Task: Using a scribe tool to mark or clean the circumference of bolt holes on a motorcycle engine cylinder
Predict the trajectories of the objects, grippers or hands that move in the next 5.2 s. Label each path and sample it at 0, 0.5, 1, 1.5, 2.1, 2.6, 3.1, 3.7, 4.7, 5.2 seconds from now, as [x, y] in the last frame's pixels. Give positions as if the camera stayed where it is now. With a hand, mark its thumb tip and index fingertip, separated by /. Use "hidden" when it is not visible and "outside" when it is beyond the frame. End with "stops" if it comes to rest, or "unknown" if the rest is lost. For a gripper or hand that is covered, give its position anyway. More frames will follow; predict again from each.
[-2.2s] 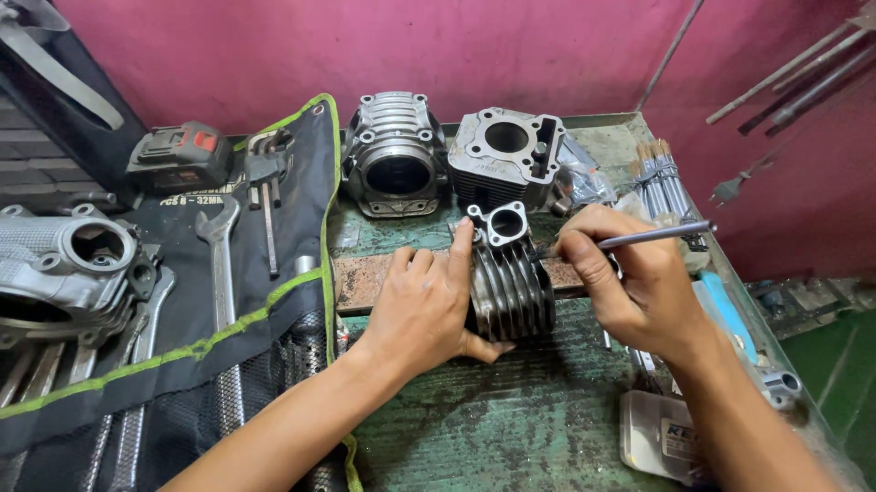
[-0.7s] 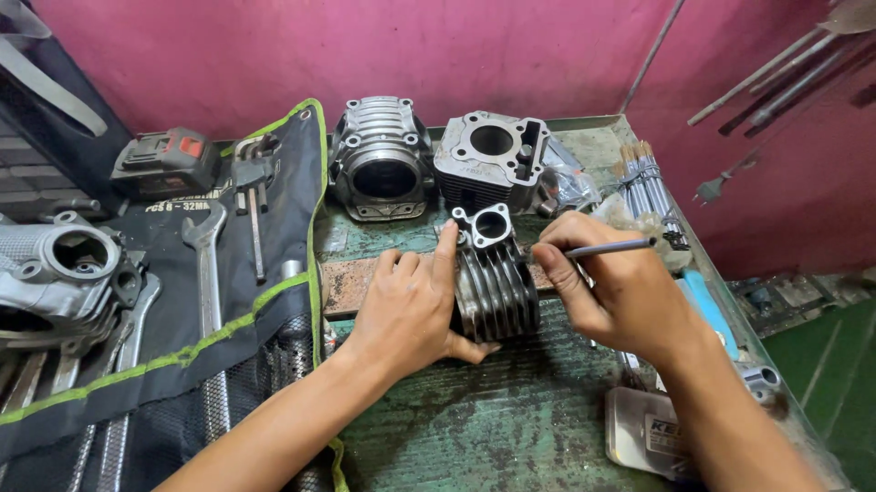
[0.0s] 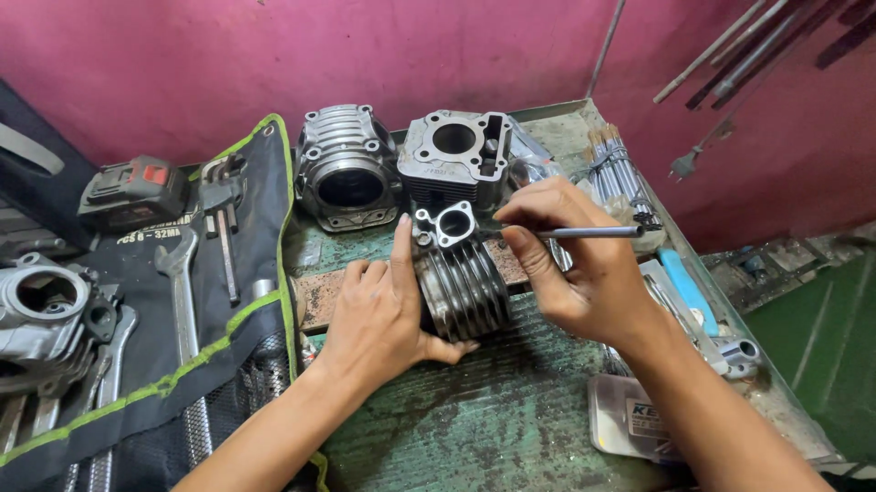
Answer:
thin silver-handled brush tool: [561, 234] [506, 238] [471, 272] [484, 263] [486, 258] [484, 256] [476, 276] [496, 286] [465, 284] [472, 283]
left hand: [471, 356]/[403, 220] [475, 364]/[385, 227] [477, 367]/[389, 229] [480, 361]/[391, 226] [478, 360]/[392, 226] [475, 363]/[392, 227] [476, 360]/[393, 226] [479, 363]/[398, 225] [466, 367]/[408, 228] [473, 369]/[406, 231]
right hand: [507, 225]/[497, 219] [486, 229]/[473, 231] [452, 270]/[445, 255] [457, 262]/[448, 252] [463, 258]/[455, 239] [466, 258]/[458, 238] [448, 272]/[443, 258] [469, 283]/[466, 268] [440, 279]/[437, 268] [444, 275]/[441, 264]

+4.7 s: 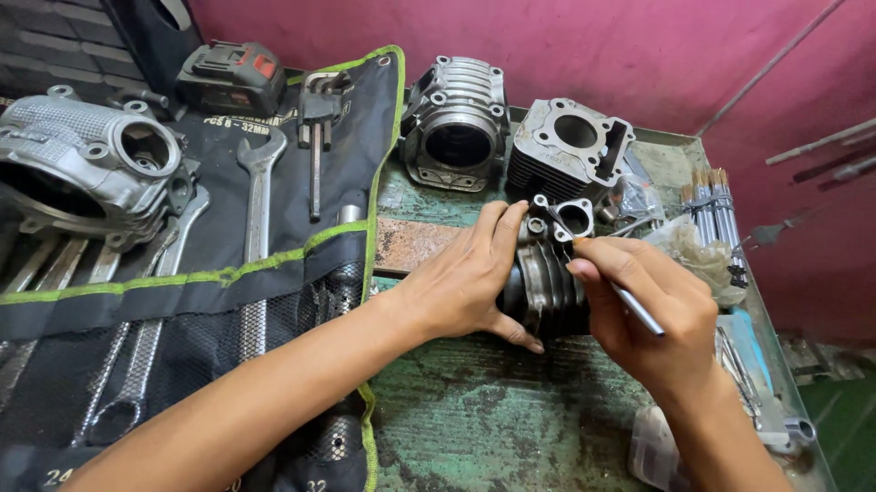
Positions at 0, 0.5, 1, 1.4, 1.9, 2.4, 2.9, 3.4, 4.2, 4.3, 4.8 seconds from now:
dark finned engine cylinder: [550, 276] [554, 277] [565, 282] [566, 281] [564, 283] [567, 283] [563, 284] [558, 284] [572, 286] stops
thin silver-handled brush tool: [606, 277] [614, 279] [661, 256] [669, 259] [656, 268] [653, 221] [651, 260] [636, 282] [678, 259] [681, 271] [692, 249]
left hand: [537, 356]/[527, 203] [543, 361]/[523, 206] [544, 364]/[525, 210] [545, 366]/[521, 210] [550, 368]/[524, 212] [549, 365]/[524, 212] [546, 370]/[528, 213] [551, 360]/[532, 218] [551, 365]/[529, 217] stops
right hand: [581, 264]/[576, 252] [588, 261]/[583, 249] [638, 242]/[616, 256] [649, 246]/[624, 251] [634, 261]/[618, 253] [664, 196]/[631, 223] [625, 259]/[618, 256] [612, 266]/[602, 246] [657, 246]/[630, 258] [655, 261]/[637, 270] [672, 242]/[641, 251]

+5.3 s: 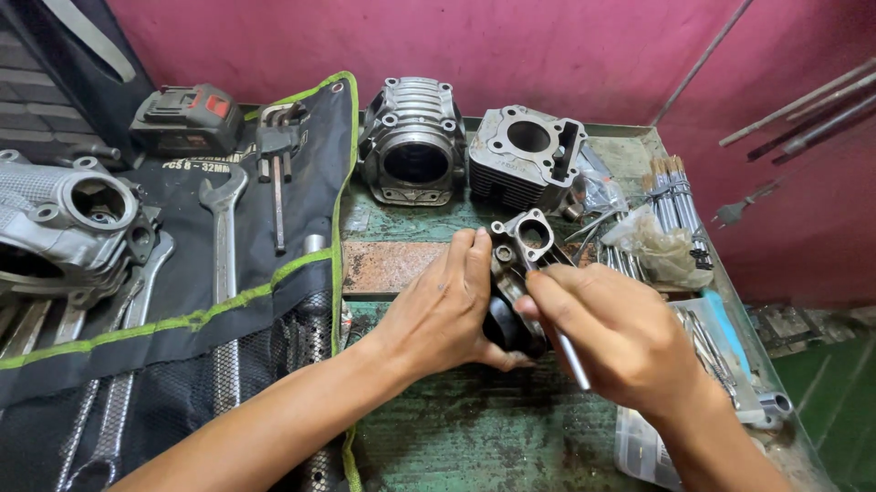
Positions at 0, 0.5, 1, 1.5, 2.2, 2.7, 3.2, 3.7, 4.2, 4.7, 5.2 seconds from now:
dark finned engine cylinder: [517, 287] [527, 290] [529, 291] [531, 291] [534, 297] [541, 301] [540, 301] [541, 300] [532, 299] stops
thin silver-handled brush tool: [558, 336] [599, 288] [610, 300] [609, 289] [623, 266] [684, 274] [637, 265] [631, 276] [595, 300] stops
left hand: [531, 362]/[488, 230] [529, 370]/[481, 232] [527, 367]/[483, 229] [524, 369]/[485, 234] [512, 376]/[492, 237] stops
right hand: [527, 311]/[531, 283] [575, 277]/[564, 284] [581, 293]/[569, 300] [581, 281]/[572, 295] [602, 253]/[575, 261] [669, 253]/[635, 262] [621, 255]/[583, 275] [607, 265]/[583, 280] [565, 298]/[556, 292] [565, 294]/[556, 298] [568, 294]/[560, 300]

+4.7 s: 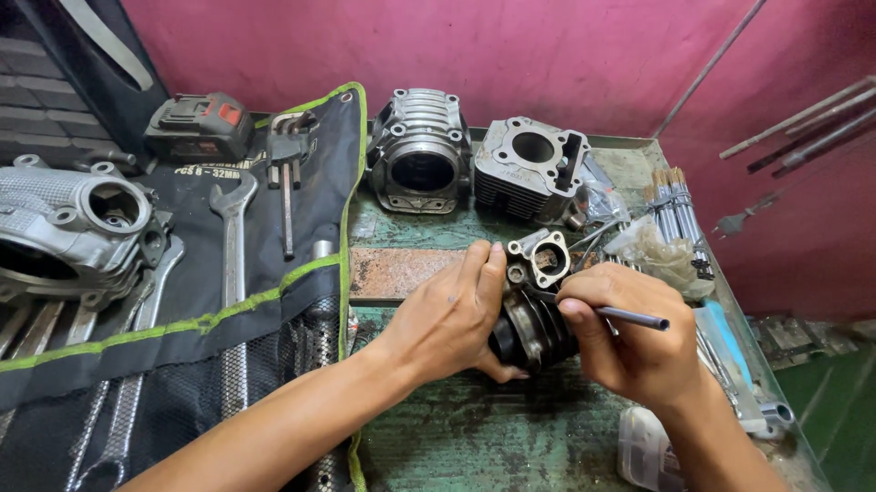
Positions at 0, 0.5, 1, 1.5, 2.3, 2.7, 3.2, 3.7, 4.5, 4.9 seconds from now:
thin silver-handled brush tool: [600, 310] [604, 309] [602, 311] [606, 304] [586, 314] [578, 312] [571, 319] [599, 297] [595, 315] [587, 320]
right hand: [571, 302]/[562, 305] [574, 302]/[566, 308] [574, 303]/[566, 315] [578, 298]/[573, 310] [557, 307]/[554, 310] [549, 309]/[548, 314] [541, 314]/[539, 304] [572, 294]/[564, 294] [567, 308]/[559, 307] [558, 312]/[553, 307]

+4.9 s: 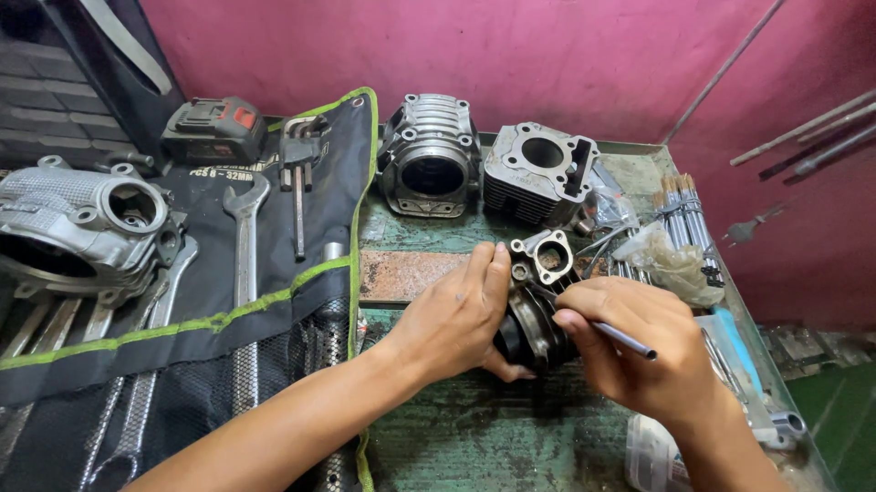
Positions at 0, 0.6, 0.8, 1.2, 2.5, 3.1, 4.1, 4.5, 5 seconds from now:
thin silver-handled brush tool: [597, 324] [611, 313] [608, 312] [608, 317] [614, 302] [627, 295] [617, 293] [616, 298] [621, 308]
right hand: [567, 316]/[563, 310] [583, 305]/[573, 305] [578, 304]/[575, 315] [579, 306]/[568, 305] [583, 302]/[574, 290] [591, 297]/[584, 299] [587, 301]/[581, 303] [584, 305]/[583, 309] [584, 306]/[583, 313]

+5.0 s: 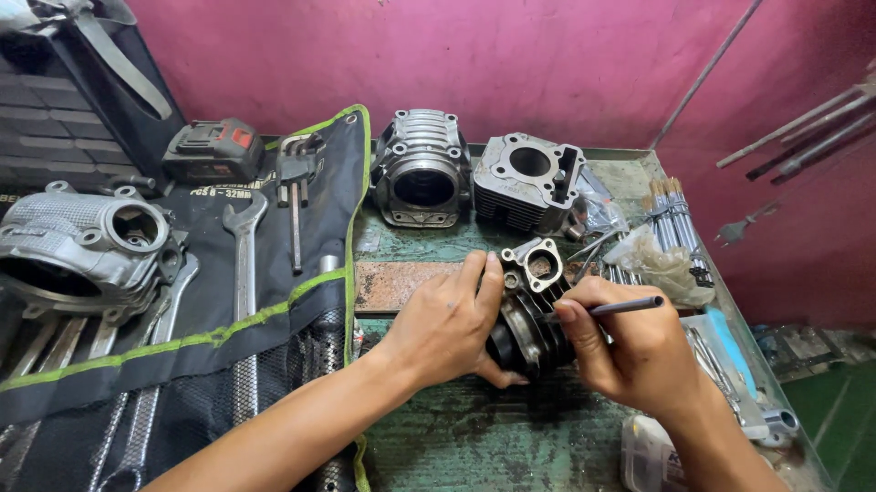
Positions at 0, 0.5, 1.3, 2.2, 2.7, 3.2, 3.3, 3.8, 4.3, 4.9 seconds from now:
thin silver-handled brush tool: [600, 310] [596, 308] [595, 308] [610, 316] [647, 289] [674, 274] [671, 268] [661, 253] [665, 266] [652, 247]
right hand: [564, 310]/[565, 316] [559, 307]/[550, 294] [561, 307]/[552, 301] [573, 306]/[558, 297] [617, 279]/[603, 286] [642, 261]/[623, 270] [640, 257]/[616, 275] [633, 245]/[622, 277] [637, 257]/[626, 279] [632, 248]/[609, 266]

